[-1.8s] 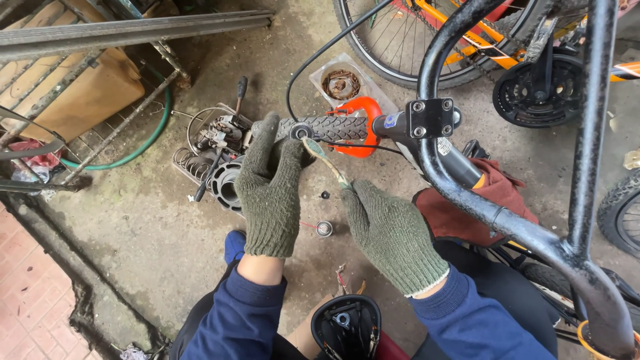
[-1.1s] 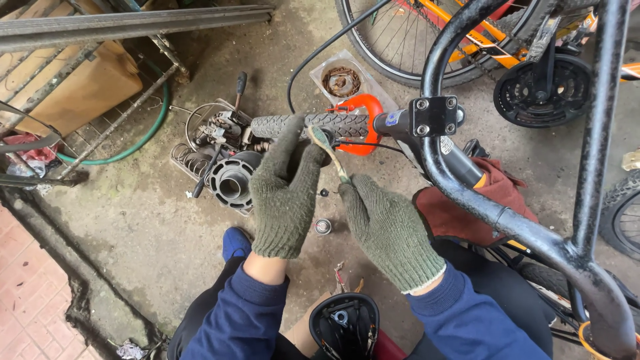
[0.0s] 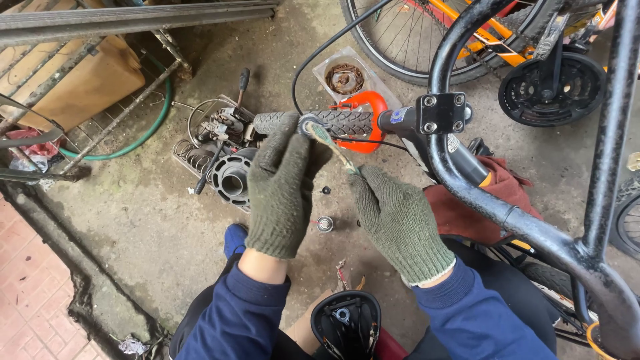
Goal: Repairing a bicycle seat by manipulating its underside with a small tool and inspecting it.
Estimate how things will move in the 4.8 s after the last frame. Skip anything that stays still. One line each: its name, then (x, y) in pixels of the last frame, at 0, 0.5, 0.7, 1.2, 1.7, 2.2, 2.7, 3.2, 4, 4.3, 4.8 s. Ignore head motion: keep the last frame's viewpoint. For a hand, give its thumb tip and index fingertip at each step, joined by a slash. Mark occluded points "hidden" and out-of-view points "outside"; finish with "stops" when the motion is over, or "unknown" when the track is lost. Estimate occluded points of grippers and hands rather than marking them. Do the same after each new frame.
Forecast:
small metal seat clamp: (308, 125) (292, 129) (306, 132) (314, 134) (313, 136) (316, 141) (331, 155) (331, 155) (322, 142) (318, 137) (312, 133)
left hand: (299, 138)/(291, 115) (282, 138)/(279, 116) (297, 142)/(295, 120) (302, 149)/(296, 114) (319, 152)/(312, 112) (320, 154)/(311, 116) (332, 155)/(332, 132) (326, 154)/(327, 130) (329, 144)/(330, 122) (319, 148)/(319, 119) (326, 140)/(330, 125)
right hand: (359, 186)/(362, 177) (363, 193)/(365, 177) (343, 196)/(347, 181) (345, 197)/(347, 183) (349, 191)/(349, 182) (366, 214)/(352, 198) (360, 218)/(347, 196) (355, 221)/(344, 196) (350, 222)/(340, 196) (348, 218)/(339, 197) (346, 203)/(340, 204)

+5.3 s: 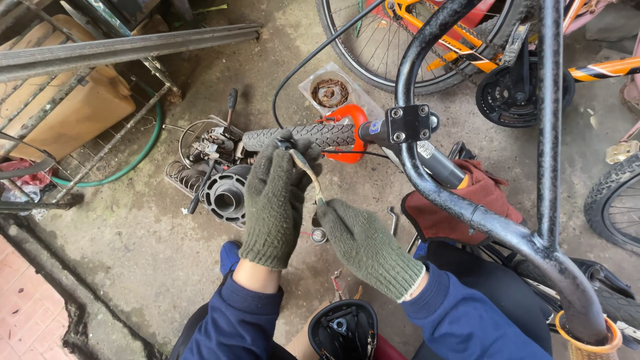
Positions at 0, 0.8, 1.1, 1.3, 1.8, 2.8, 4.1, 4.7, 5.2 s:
old toothbrush: (313, 177) (311, 175) (313, 176) (319, 169) (305, 182) (351, 156) (330, 190) (335, 195) (322, 191)
small metal seat clamp: (285, 146) (291, 148) (288, 144) (298, 148) (286, 143) (280, 163) (286, 160) (309, 157) (281, 158)
left hand: (280, 153)/(287, 135) (294, 159)/(302, 133) (282, 156)/(297, 134) (297, 159)/(312, 138) (278, 148)/(288, 131) (263, 160)/(277, 153) (279, 150)/(294, 143) (306, 162)/(311, 143) (273, 156)/(276, 142)
right hand: (330, 231)/(318, 217) (330, 225)/(324, 211) (332, 220)/(330, 211) (334, 217)/(330, 206) (325, 220)/(321, 219) (366, 193)/(357, 175) (358, 228)/(349, 190) (355, 218)/(354, 192) (345, 225)/(343, 203)

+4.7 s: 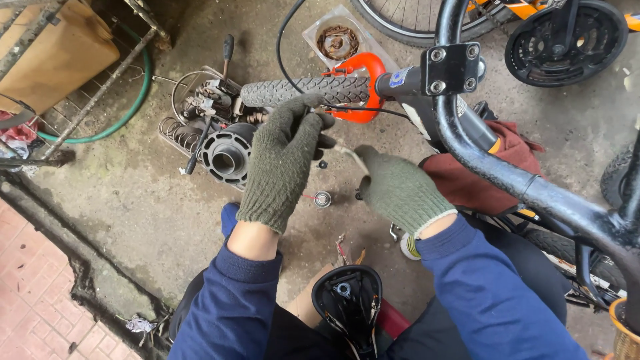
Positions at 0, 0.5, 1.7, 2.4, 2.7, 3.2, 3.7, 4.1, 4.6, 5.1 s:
old toothbrush: (350, 154) (343, 142) (346, 154) (348, 186) (332, 185) (336, 199) stops
small metal seat clamp: (316, 112) (284, 114) (276, 114) hidden hidden hidden (294, 139) (293, 137) (257, 129) hidden
black bicycle seat: (347, 304) (347, 304) (347, 304) (347, 304) (347, 304) (347, 304) (347, 304) (341, 313) (343, 240) (308, 170)
left hand: (313, 117)/(318, 96) (274, 110)/(277, 94) (268, 115)/(271, 97) (291, 128)/(299, 114) (299, 136)/(305, 122) (302, 136)/(309, 126) (299, 145)/(301, 122) (298, 144)/(300, 121) (257, 134)/(257, 112) (235, 120)/(239, 100)
right hand: (364, 183)/(363, 155) (354, 190)/(351, 166) (368, 173)/(375, 170) (355, 202)/(357, 209) (348, 200)/(350, 206) (354, 197)/(359, 192) (339, 279)/(339, 251) (336, 275)/(334, 267) (355, 183)/(350, 170) (344, 135)/(342, 125)

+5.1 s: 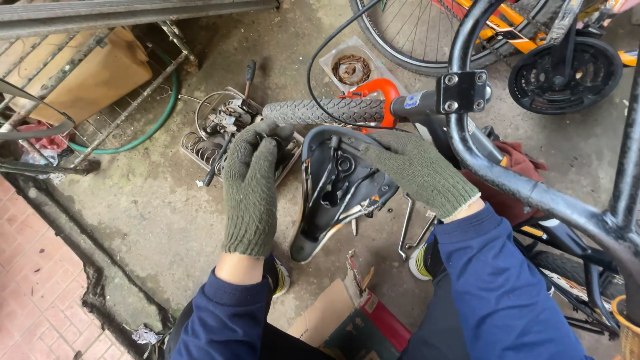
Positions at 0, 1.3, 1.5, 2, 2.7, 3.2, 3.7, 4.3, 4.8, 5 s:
small metal seat clamp: hidden (327, 152) (326, 153) (337, 159) (339, 156) (338, 159) (339, 158) hidden hidden hidden
black bicycle seat: (340, 185) (347, 153) (348, 151) (347, 147) (347, 144) (349, 143) (348, 144) (344, 144) stops
left hand: (270, 138)/(273, 120) (320, 158)/(314, 148) (321, 160)/(326, 133) (337, 166)/(342, 148) (337, 164)/(340, 151) (342, 166)/(341, 156) (335, 165)/(342, 152) (337, 169)/(343, 149) (334, 167)/(337, 146) (332, 163)/(336, 145)
right hand: (366, 154)/(363, 145) (367, 138)/(371, 136) (369, 137)/(372, 133) (376, 136)/(371, 137) (372, 134)/(375, 133) (376, 133)/(376, 130) (373, 134)/(377, 124) (374, 140)/(368, 138) (375, 144)/(366, 142) (372, 147)/(367, 140)

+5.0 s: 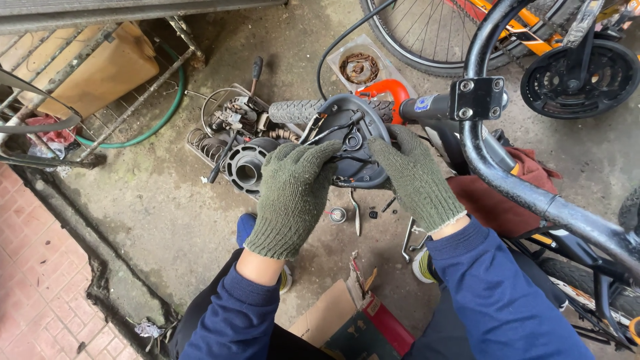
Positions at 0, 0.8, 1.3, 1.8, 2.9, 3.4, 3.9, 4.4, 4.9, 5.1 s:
small metal seat clamp: hidden hidden hidden hidden (358, 162) (366, 170) (366, 277) (376, 299) (386, 300) (390, 297)
black bicycle seat: (346, 146) (353, 168) (354, 170) (350, 170) (364, 186) (375, 198) (376, 296) (382, 312) (385, 314) (390, 312)
left hand: (336, 162)/(341, 143) (344, 202)/(358, 168) (337, 187)/(356, 165) (337, 187)/(354, 162) (353, 194)/(365, 180) (362, 194)/(389, 179) (375, 330)/(379, 329) (390, 357)/(398, 350) (393, 353)/(412, 343) (391, 344)/(408, 318)
right hand: (377, 146)/(372, 139) (370, 173)/(364, 155) (377, 171)/(361, 154) (356, 172)/(349, 147) (365, 163)/(365, 149) (375, 163)/(374, 151) (381, 279)/(377, 259) (390, 302)/(387, 285) (394, 298)/(392, 283) (399, 299)/(397, 282)

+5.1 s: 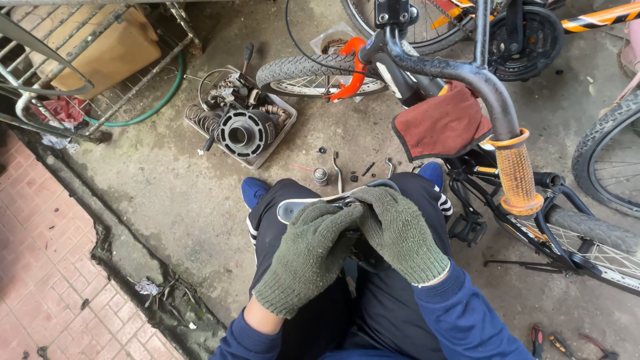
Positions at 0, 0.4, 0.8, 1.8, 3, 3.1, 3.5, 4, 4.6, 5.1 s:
small metal seat clamp: (348, 205) (347, 207) (346, 206) (350, 204) (351, 215) stops
left hand: (349, 244)/(359, 211) (344, 248)/(357, 213) (347, 246)/(355, 230) (350, 243)/(356, 227) (350, 240)/(354, 227) (349, 241)/(353, 228) (352, 241)/(355, 227) (350, 243)/(353, 228) (328, 228)/(347, 212) (340, 243)/(345, 227)
right hand: (358, 214)/(355, 195) (359, 211)/(358, 194) (358, 216)/(357, 201) (358, 218)/(358, 205) (354, 244)/(351, 219) (353, 246)/(352, 238) (353, 246)/(352, 213) (353, 241)/(346, 217) (354, 240)/(347, 223) (351, 241)/(350, 224)

